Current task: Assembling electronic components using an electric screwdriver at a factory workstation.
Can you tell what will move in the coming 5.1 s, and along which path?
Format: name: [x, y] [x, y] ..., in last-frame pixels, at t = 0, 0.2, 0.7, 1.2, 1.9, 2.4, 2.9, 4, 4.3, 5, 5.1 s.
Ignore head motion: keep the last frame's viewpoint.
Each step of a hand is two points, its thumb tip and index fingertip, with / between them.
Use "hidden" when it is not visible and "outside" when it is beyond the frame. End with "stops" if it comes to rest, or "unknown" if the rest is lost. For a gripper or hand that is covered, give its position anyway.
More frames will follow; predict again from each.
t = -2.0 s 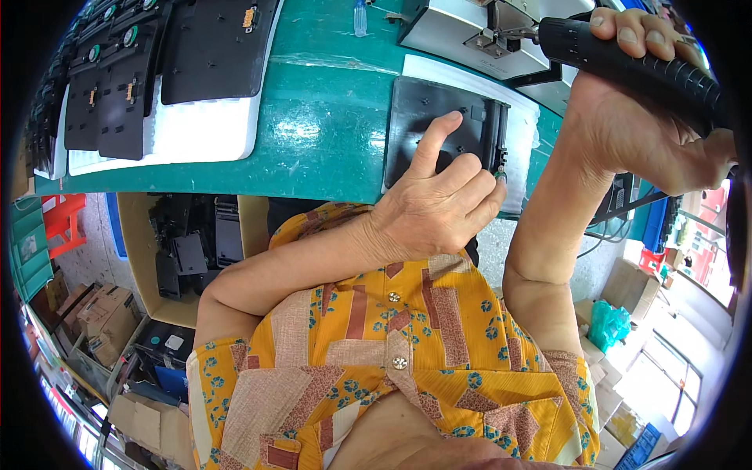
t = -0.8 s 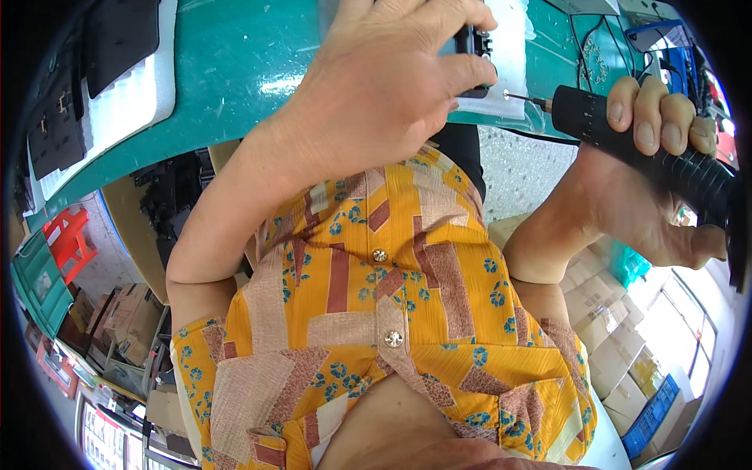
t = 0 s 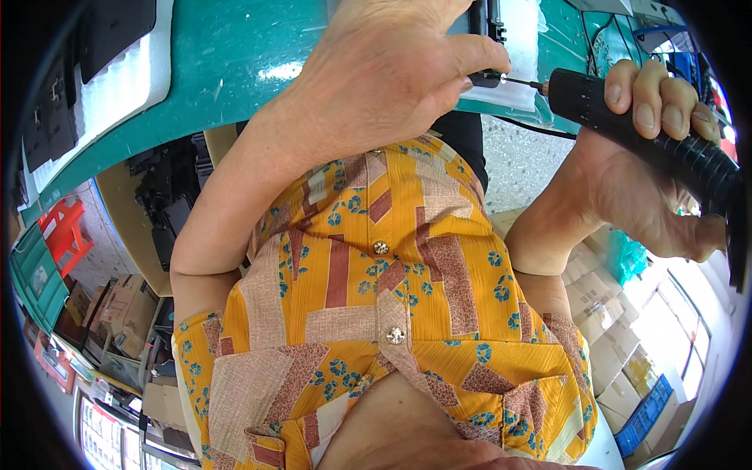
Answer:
black electric screwdriver: [652, 135] [650, 131] [649, 160] [660, 132] [641, 109] [639, 109] [639, 113] [681, 58] [682, 69] [664, 161] [660, 163]
black plastic panel with roller: [470, 26] [469, 27] [474, 31] [434, 3] outside stops
left hand: [454, 78]/[497, 66] [458, 81]/[496, 66] [476, 79]/[496, 64] [444, 40]/[487, 22] [393, 21]/[405, 8] [404, 29]/[413, 19] [396, 29]/[394, 25] [387, 34]/[398, 18] [379, 28]/[395, 6] [475, 89]/[489, 78] [471, 85]/[487, 81]
right hand: [704, 286]/[706, 148] [697, 306]/[705, 153] [663, 367]/[691, 157] [690, 268]/[699, 110] [683, 283]/[693, 124] [695, 311]/[707, 126] [680, 297]/[701, 133] unknown

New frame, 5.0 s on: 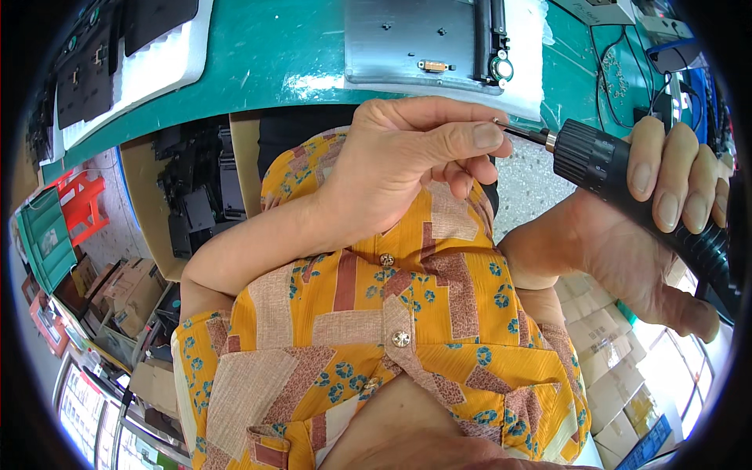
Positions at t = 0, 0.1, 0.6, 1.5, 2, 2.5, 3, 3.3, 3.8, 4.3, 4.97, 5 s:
black electric screwdriver: [656, 202] [653, 204] [650, 205] [647, 203] [643, 207] [637, 203] [644, 173] [640, 144] [615, 102] [598, 92] [616, 108] [615, 106]
black plastic panel with roller: [425, 29] [425, 29] [425, 29] [425, 29] [425, 29] [425, 29] [425, 29] [425, 29] [450, 36] [450, 35] [466, 39] [466, 38]
left hand: [483, 130]/[499, 119] [481, 125]/[498, 122] [463, 111]/[489, 132] [472, 121]/[480, 145] [469, 120]/[481, 142] [466, 127]/[479, 146] [450, 141]/[453, 138] [421, 85]/[427, 79] [419, 71]/[431, 56] [420, 78]/[428, 57] [435, 83]/[442, 59] [435, 82]/[440, 58]
right hand: [683, 351]/[712, 232] [685, 335]/[707, 225] [677, 375]/[712, 240] [661, 376]/[711, 237] [652, 386]/[712, 254] [654, 381]/[698, 226] [681, 353]/[714, 201] [681, 336]/[708, 167] [703, 292]/[689, 100] [679, 319]/[689, 100] [684, 353]/[701, 108] [684, 355]/[699, 105]

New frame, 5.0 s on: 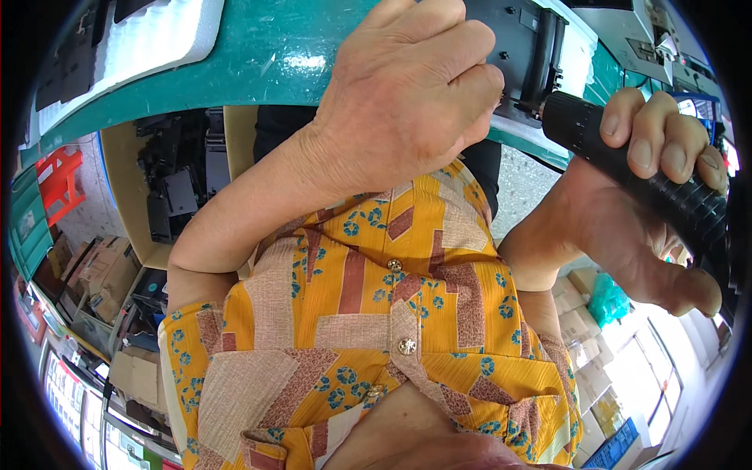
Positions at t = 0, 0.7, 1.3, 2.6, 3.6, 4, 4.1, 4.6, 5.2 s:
black electric screwdriver: [649, 170] [655, 167] [690, 213] [679, 212] [675, 209] [679, 195] [680, 185] [679, 156] [678, 156]
black plastic panel with roller: [505, 53] [500, 36] [487, 21] [501, 26] stops
left hand: [470, 95]/[484, 74] [469, 91]/[480, 61] [460, 75]/[465, 70] [498, 121]/[538, 116] [483, 118]/[502, 113] [452, 106]/[474, 89] [435, 101]/[458, 84] [440, 105]/[469, 89] [450, 107]/[476, 92]
right hand: [662, 383]/[723, 212] [677, 369]/[711, 162] [648, 256]/[631, 104] [697, 300]/[716, 219] [675, 372]/[732, 237] [683, 364]/[730, 221] unknown

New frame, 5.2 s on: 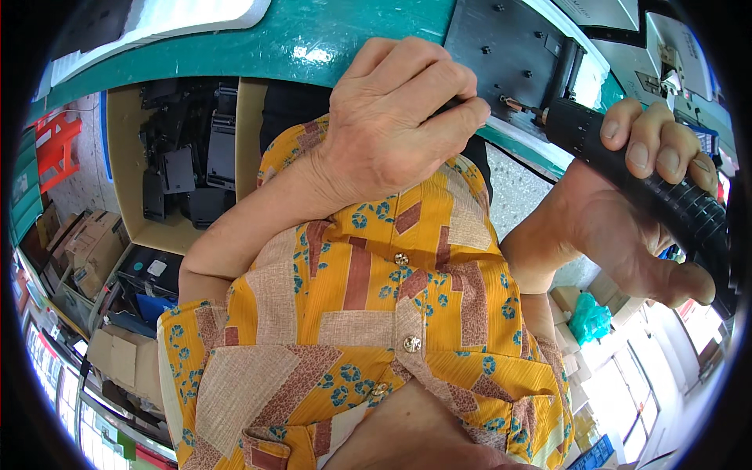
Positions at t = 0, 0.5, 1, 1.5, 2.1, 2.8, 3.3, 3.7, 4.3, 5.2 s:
black electric screwdriver: [649, 176] [643, 164] [647, 174] [665, 228] [650, 149] [646, 124] [644, 118] [653, 107] [656, 111] [663, 157]
black plastic panel with roller: [512, 61] [512, 61] [512, 61] [512, 61] [500, 44] [409, 99] [162, 175] [160, 171] [179, 148] hidden
left hand: [453, 122]/[477, 111] [450, 119]/[474, 108] [453, 128]/[477, 107] [457, 105]/[468, 96] [453, 55]/outside [327, 114]/[337, 56] [168, 194]/[169, 186] [175, 176]/[174, 180] [156, 179]/[159, 178] [58, 158]/[73, 151]
right hand: [684, 342]/[706, 183] [674, 355]/[702, 182] [675, 367]/[700, 163] [630, 339]/[675, 150] [680, 185]/[672, 138] [698, 148]/[673, 105] [717, 164]/[690, 120] [711, 119]/[688, 92] [705, 121]/[683, 96] [679, 171]/[667, 123]

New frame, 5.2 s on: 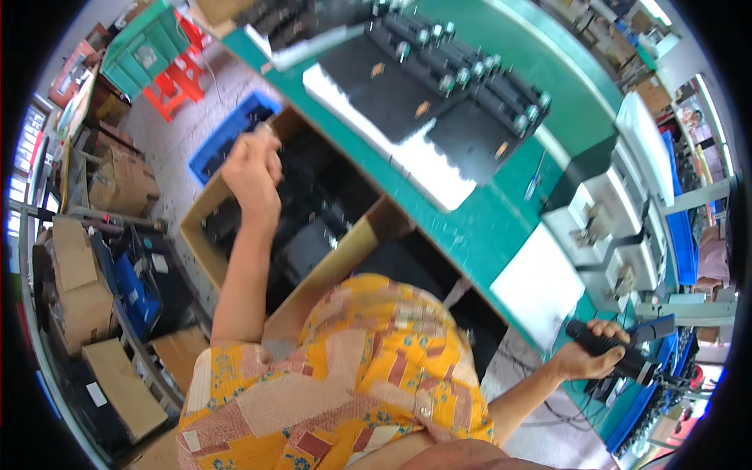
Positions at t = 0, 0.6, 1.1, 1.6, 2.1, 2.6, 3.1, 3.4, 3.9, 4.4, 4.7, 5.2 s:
black plastic panel with roller: [411, 94] [411, 94] [411, 94] [411, 94] [411, 94] [401, 87] [380, 83] [430, 107] [542, 270] [536, 279] stops
left hand: [259, 133]/[272, 147] [377, 141]/[367, 145] [377, 143]/[381, 149] [396, 156]/[392, 151] [398, 141]/[388, 135] [378, 124]/[374, 128] [367, 123]/[365, 125] [388, 146]/[389, 148] [487, 283]/[486, 290] [487, 291]/[486, 290] [482, 289]/[486, 285] [478, 284]/[502, 272]
right hand: [620, 353]/[619, 331] [609, 357]/[612, 330] [612, 361]/[614, 333] [613, 358]/[615, 331] [612, 355]/[615, 328] [597, 351]/[607, 332] [596, 344]/[605, 326] [606, 349]/[617, 327] [609, 342]/[616, 323] [608, 345]/[616, 326] [608, 347]/[617, 328] [609, 356]/[618, 329]

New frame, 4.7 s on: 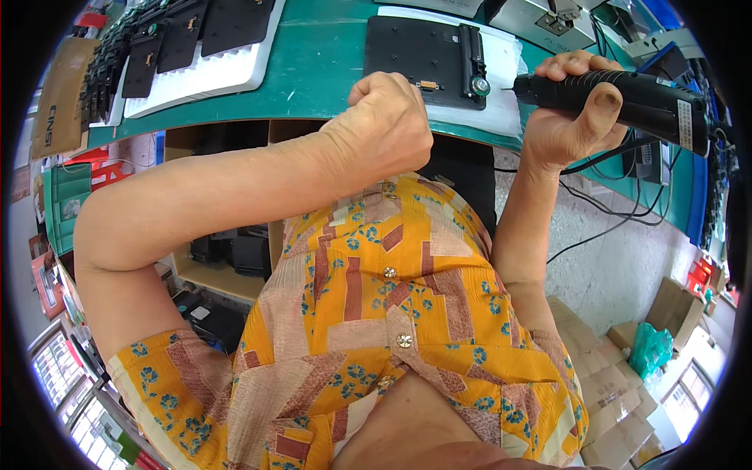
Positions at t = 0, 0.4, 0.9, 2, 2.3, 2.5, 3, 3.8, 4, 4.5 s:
black electric screwdriver: [613, 103] [616, 105] [614, 108] [598, 113] [598, 114] [597, 112] [589, 99] [638, 128] [641, 104] outside
left hand: [375, 118]/[370, 111] [364, 116]/[381, 85] [394, 113]/[403, 97] [448, 104]/[457, 97] [449, 105]/[463, 95] [450, 104]/[465, 93] [446, 102]/[460, 93] [372, 86]/[377, 77] [372, 86]/[377, 74] [379, 88]/[380, 75]
right hand: [601, 91]/[598, 58] [614, 106]/[602, 60] [636, 133]/[608, 68] [653, 224]/[621, 90] [653, 227]/[622, 92] [650, 225]/[616, 88] [646, 218]/[604, 70] [677, 212]/[645, 92] [699, 176]/[655, 65] unknown

